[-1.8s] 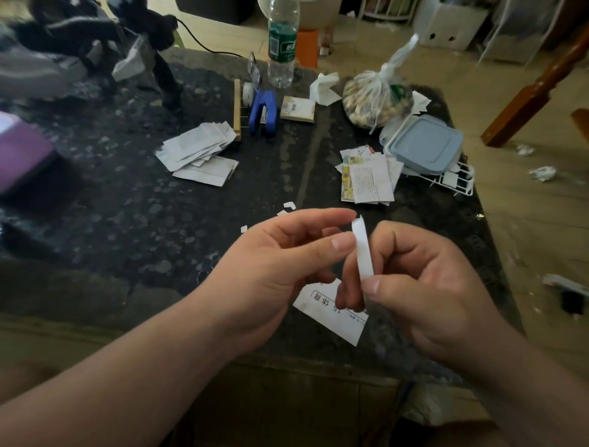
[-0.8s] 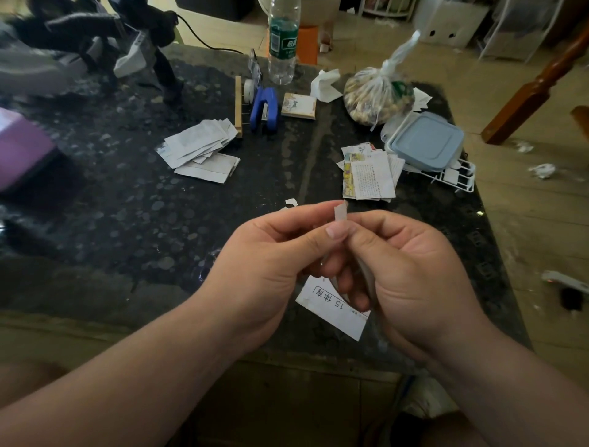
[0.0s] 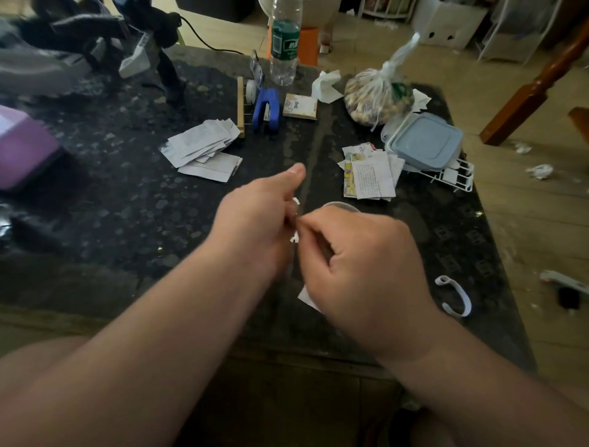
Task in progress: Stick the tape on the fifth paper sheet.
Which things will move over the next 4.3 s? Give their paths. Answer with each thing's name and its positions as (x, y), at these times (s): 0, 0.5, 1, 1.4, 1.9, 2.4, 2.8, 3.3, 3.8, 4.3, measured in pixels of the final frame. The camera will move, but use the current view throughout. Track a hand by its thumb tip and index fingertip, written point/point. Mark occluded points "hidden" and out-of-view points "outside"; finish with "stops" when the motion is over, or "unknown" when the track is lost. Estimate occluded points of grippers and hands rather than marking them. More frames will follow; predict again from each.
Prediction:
white double-sided tape roll: (341, 207) (375, 244) (377, 247) (380, 250) (385, 256) stops
small piece of double-sided tape: hidden (293, 211) (346, 247) (360, 262) (357, 238) (363, 239) (361, 239) (357, 237) (352, 245) (336, 241)
left hand: (305, 169)/(303, 180) (299, 216)/(302, 232) (341, 248)/(355, 256) (366, 272)/(362, 280) (337, 263)/(369, 240) (334, 271)/(367, 238) (336, 273)/(366, 237) (338, 271)/(369, 232) (333, 275)/(363, 247) (321, 272)/(348, 248)
right hand: (309, 221)/(314, 244) (360, 246)/(374, 182) (353, 226)/(348, 245) (352, 260)/(377, 264) (385, 234)/(388, 238) (370, 242)/(364, 237) (367, 244)/(364, 244) (366, 241)/(363, 241) (360, 244)/(361, 249) (346, 244)/(349, 253)

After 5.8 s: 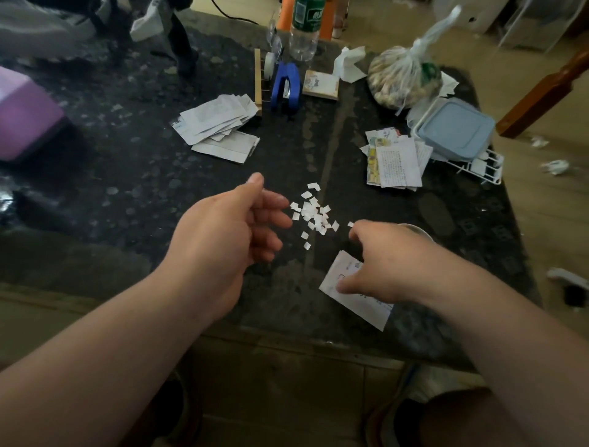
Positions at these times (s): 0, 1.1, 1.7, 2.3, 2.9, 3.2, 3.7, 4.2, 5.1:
newspaper sheet printed with 15: (354, 292) (402, 254) (461, 283) (476, 293) (498, 292) (418, 249) (383, 249) (362, 286) (429, 209)
left hand: (261, 178)/(286, 207) (378, 267)/(356, 223) (376, 268)/(398, 238) (400, 268)/(408, 245) (403, 275)/(407, 269) (368, 239)/(364, 250) (346, 237)/(350, 245) (325, 210)/(341, 231) (356, 221)/(369, 243)
right hand: (336, 284)/(350, 246) (378, 226)/(376, 236) (423, 251)/(410, 267) (390, 243)/(368, 249) (402, 261)/(406, 275) (460, 156)/(448, 173) (345, 243)/(365, 223) (345, 221)/(349, 231) (423, 159)/(414, 176)

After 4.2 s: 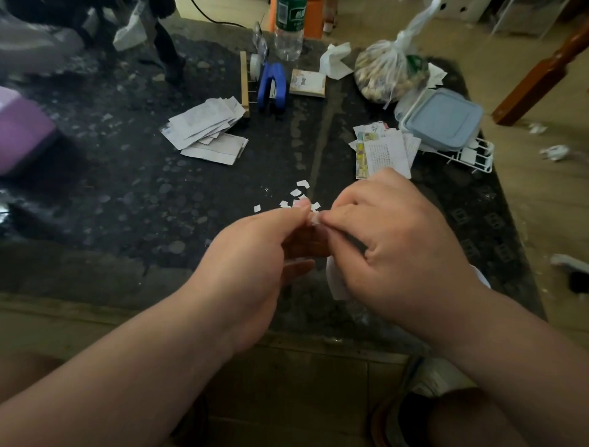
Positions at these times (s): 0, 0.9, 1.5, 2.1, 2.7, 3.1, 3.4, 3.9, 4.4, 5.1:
white double-sided tape roll: (413, 233) (413, 233) (413, 233) (413, 233) (413, 233) (392, 228) (422, 203) (451, 233) (431, 250) (416, 250)
newspaper sheet printed with 15: (336, 277) (397, 196) (387, 270) (354, 276) (347, 287) (351, 280) stops
left hand: (306, 205)/(324, 225) (332, 214)/(348, 235) (344, 239)/(343, 252) (331, 230)/(325, 247) (308, 195)/(294, 223) (311, 190)/(328, 191) (336, 188)/(336, 186) (374, 211)/(381, 208) (373, 214)/(375, 186) (366, 208)/(371, 191)
right hand: (325, 215)/(330, 225) (400, 150)/(392, 167) (348, 228)/(339, 239) (341, 214)/(339, 248) (338, 267)/(346, 239) (370, 243)/(381, 251) (382, 217)/(390, 226) (377, 226)/(368, 225) (373, 207)/(360, 217) (365, 204)/(356, 220)

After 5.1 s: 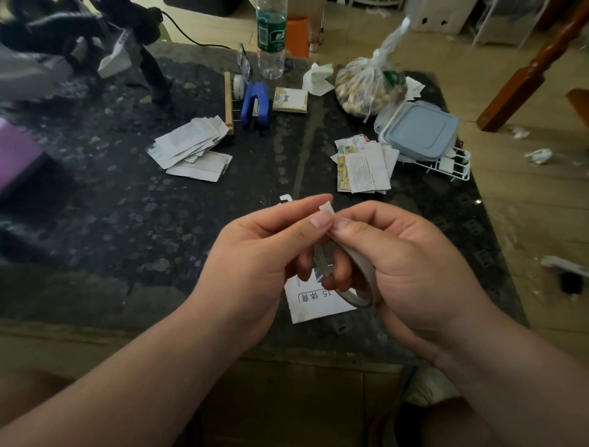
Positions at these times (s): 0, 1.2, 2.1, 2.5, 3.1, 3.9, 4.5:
white double-sided tape roll: (350, 269) hidden (348, 241) (348, 241) (348, 241) hidden hidden
small piece of double-sided tape: hidden hidden hidden hidden (330, 228) (353, 229) (354, 227)
left hand: (328, 225)/(337, 207) (283, 180)/(286, 185) (306, 237)/(312, 245) (335, 250)/(339, 257) (325, 264)/(347, 238) (315, 284)/(368, 211) (314, 283)/(366, 209)
right hand: (331, 220)/(322, 235) (321, 192)/(315, 198) (323, 217)/(327, 220) (317, 234)/(339, 248) (385, 172)/(382, 201) (355, 229)/(347, 246) (357, 227)/(349, 244)

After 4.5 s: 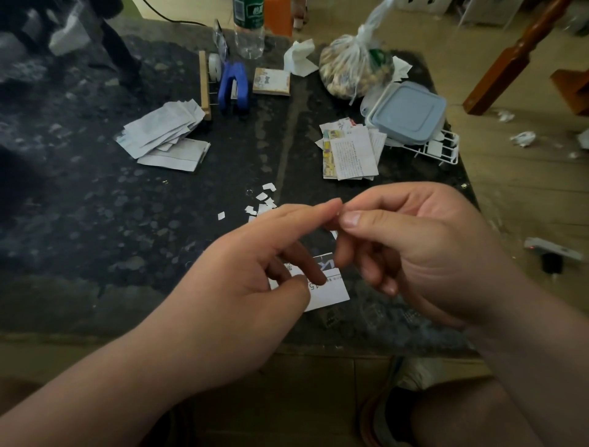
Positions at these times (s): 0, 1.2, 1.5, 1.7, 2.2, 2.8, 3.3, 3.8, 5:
left hand: (297, 280)/(351, 197) (293, 279)/(348, 195) (295, 278)/(345, 189) (293, 279)/(347, 191) (292, 277)/(345, 192) (294, 275)/(347, 189) (293, 276)/(344, 190) (293, 276)/(344, 192) (318, 287)/(345, 213)
right hand: (342, 218)/(334, 237) (340, 213)/(329, 232) (350, 211)/(331, 230) (349, 212)/(329, 232) (348, 211)/(330, 233) (349, 211)/(329, 231) (349, 210)/(327, 229) (346, 212)/(326, 227) (339, 217)/(330, 234)

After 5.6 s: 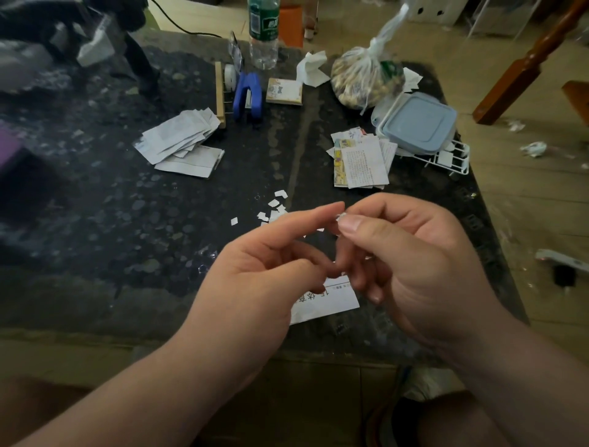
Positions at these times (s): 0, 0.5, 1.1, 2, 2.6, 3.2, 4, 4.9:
newspaper sheet printed with 15: (326, 299) (326, 299) (326, 299) (326, 299) (317, 293) (340, 277) (374, 279) (385, 286)
left hand: (321, 278)/(353, 211) (319, 278)/(352, 213) (331, 241)/(333, 257) (223, 217)/(234, 224) (286, 279)/(282, 251) (331, 302)/(319, 242) (294, 279)/(321, 250) (312, 288)/(329, 270)
right hand: (344, 220)/(333, 239) (335, 223)/(341, 237) (350, 225)/(350, 239) (293, 208)/(289, 211) (320, 299)/(328, 286) (330, 250)/(320, 257) (326, 255)/(312, 270) (322, 274)/(322, 295)

